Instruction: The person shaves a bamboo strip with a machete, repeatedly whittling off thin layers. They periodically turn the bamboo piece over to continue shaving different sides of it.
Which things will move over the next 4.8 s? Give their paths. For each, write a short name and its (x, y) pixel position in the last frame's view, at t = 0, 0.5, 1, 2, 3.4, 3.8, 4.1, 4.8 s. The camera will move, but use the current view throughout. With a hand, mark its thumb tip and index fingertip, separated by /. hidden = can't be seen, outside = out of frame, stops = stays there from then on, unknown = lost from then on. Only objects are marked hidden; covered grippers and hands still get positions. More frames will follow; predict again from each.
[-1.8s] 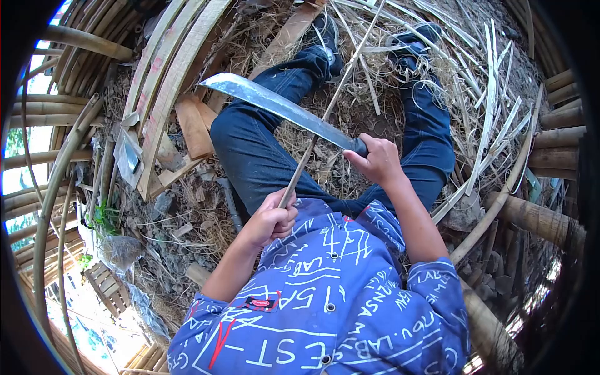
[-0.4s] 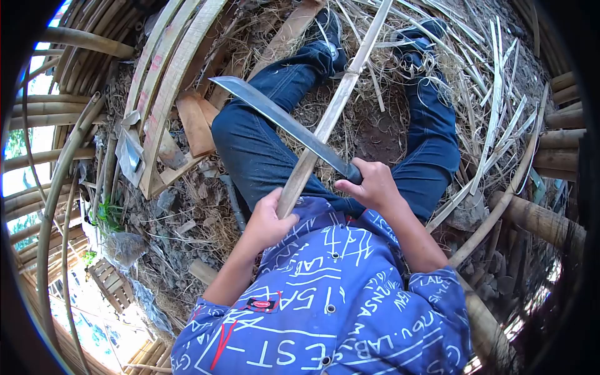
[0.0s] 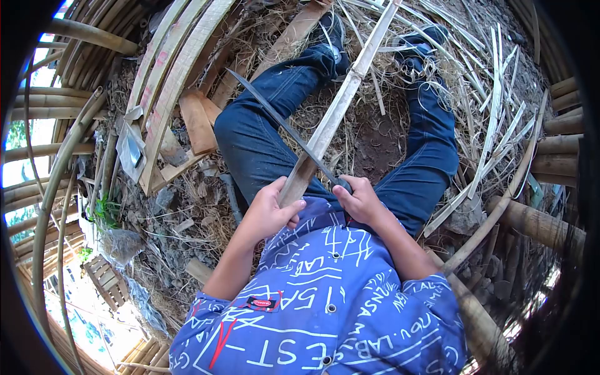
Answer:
machete with dark handle: (291, 131) (288, 135) (303, 141) (305, 148) (290, 146) (282, 150) (289, 148) (287, 143)
left hand: (304, 202)/(300, 192) (305, 198)/(308, 183) (306, 199)/(306, 191) (297, 203)/(285, 186) (298, 200)/(302, 185) (311, 200)/(311, 198) (299, 194)/(282, 189) (314, 196)/(302, 186)
right hand: (330, 185)/(341, 192) (337, 173)/(350, 192) (350, 168)/(356, 197) (355, 175)/(350, 197) (331, 193)/(354, 189) (324, 195)/(344, 192) (327, 196)/(347, 194) (328, 185)/(348, 186)

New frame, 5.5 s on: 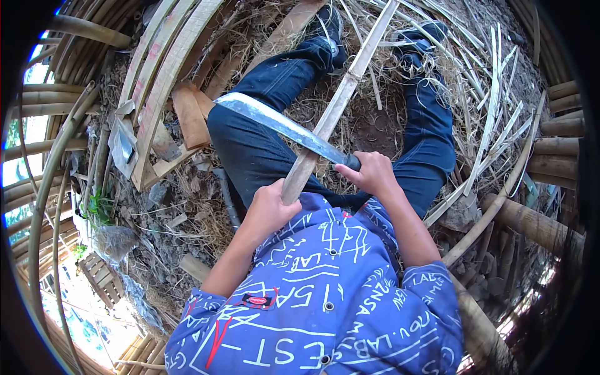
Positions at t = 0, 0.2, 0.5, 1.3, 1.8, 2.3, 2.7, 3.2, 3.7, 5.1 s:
machete with dark handle: (289, 134) (290, 133) (276, 144) (278, 140) (290, 140) (285, 146) (287, 140) (329, 117) (290, 131) (292, 129)
long flat bamboo strip: (341, 97) (341, 97) (341, 99) (341, 100) (342, 104) (347, 109) (350, 109) (337, 106) (341, 103) (341, 97)
left hand: (297, 199)/(290, 186) (294, 201)/(287, 187) (296, 202)/(289, 187) (288, 203)/(278, 192) (284, 205)/(270, 200) (300, 209)/(295, 197) (316, 194)/(313, 201) (294, 198)/(291, 206) (303, 192)/(303, 202) (287, 194)/(283, 199)

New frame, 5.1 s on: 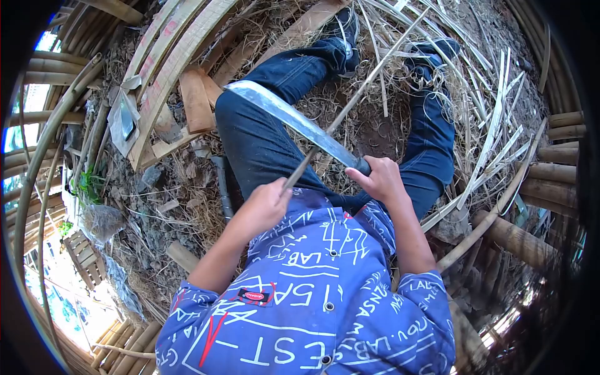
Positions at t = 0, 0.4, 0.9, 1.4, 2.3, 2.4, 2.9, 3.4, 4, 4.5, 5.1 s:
machete with dark handle: (302, 124) (302, 123) (327, 115) (318, 108) (359, 119) (361, 122) (335, 127) (333, 94) (330, 103) (335, 106) (349, 90)
left hand: (291, 188)/(286, 193) (289, 188)/(283, 193) (276, 184)/(270, 189) (277, 188)/(272, 192) (266, 188)/(259, 192) (267, 189)/(260, 193) (281, 189)/(277, 190) (277, 187)/(269, 193) (270, 187)/(260, 195) (281, 191)/(277, 196) (287, 184)/(280, 189)
right hand: (345, 168)/(368, 171) (352, 163)/(372, 165) (361, 163)/(378, 168) (362, 148)/(383, 151) (394, 163)/(409, 169) (394, 165)/(410, 171) (373, 167)/(389, 173) (366, 132)/(386, 139) (371, 139)/(390, 143) (367, 147)/(388, 153) (376, 134)/(393, 141)

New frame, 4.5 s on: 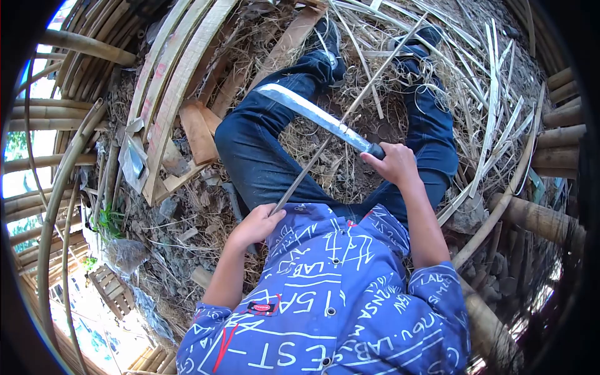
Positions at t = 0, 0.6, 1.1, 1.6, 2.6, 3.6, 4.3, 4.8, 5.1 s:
machete with dark handle: (324, 119) (335, 101) (337, 107) (320, 119) (369, 71) (334, 120) (331, 110) (269, 164) (282, 156)
left hand: (285, 209)/(283, 214) (289, 201)/(285, 207) (297, 209)/(295, 219) (296, 207)/(292, 218) (288, 214)/(288, 221) (296, 205)/(295, 212) (306, 212)/(301, 206) (319, 212)/(313, 210) (319, 219)/(311, 212)
right hand: (361, 153)/(384, 155) (368, 139)/(387, 143) (375, 139)/(399, 137) (364, 153)/(386, 149) (395, 108)/(413, 118) (374, 154)/(372, 187) (361, 162)/(363, 181) (317, 195)/(341, 191) (330, 185)/(353, 177)

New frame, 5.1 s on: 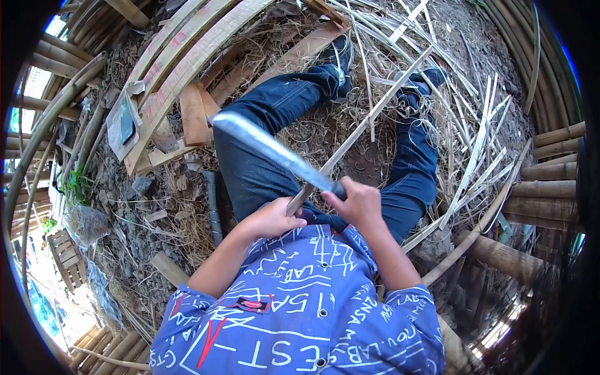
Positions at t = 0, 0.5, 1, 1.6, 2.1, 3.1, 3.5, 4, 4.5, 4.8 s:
machete with dark handle: (281, 155) (299, 138) (358, 114) (277, 161) (316, 145) (356, 113) (290, 152) (319, 130) (327, 121) (302, 142)
right hand: (322, 192)/(344, 189) (341, 176)/(362, 174) (379, 156)/(393, 165) (322, 195)/(344, 190) (355, 181)/(373, 179) (377, 153)/(392, 160) (336, 190)/(354, 186) (354, 166)/(374, 168) (357, 161)/(374, 166) (347, 177)/(367, 174)

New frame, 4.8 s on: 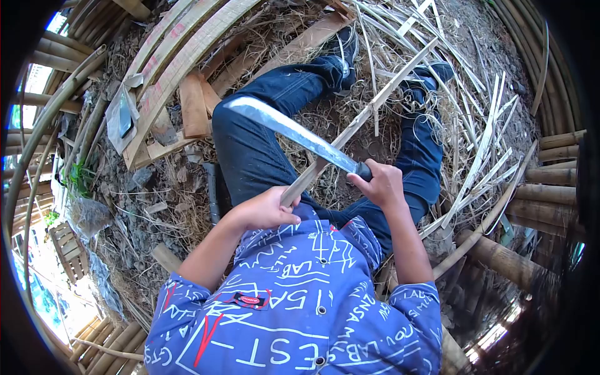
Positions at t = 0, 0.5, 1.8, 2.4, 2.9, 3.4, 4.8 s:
machete with dark handle: (303, 136) (336, 110) (348, 110) (321, 146) (326, 132) (352, 109) (382, 111)
long flat bamboo strip: (359, 120) (358, 124) (367, 115) (367, 114) (367, 109) (367, 109) (361, 115)
left hand: (300, 222)/(295, 205) (296, 228)/(291, 211) (295, 224)/(291, 204) (295, 219)/(289, 200) (292, 212)/(288, 194) (294, 212)/(290, 195) (284, 219)/(281, 200)
right hand: (348, 173)/(369, 171) (366, 155)/(385, 160) (378, 153)/(391, 157) (362, 182)/(380, 174) (363, 172)/(375, 163) (378, 155)/(390, 148) (396, 161)/(408, 158)

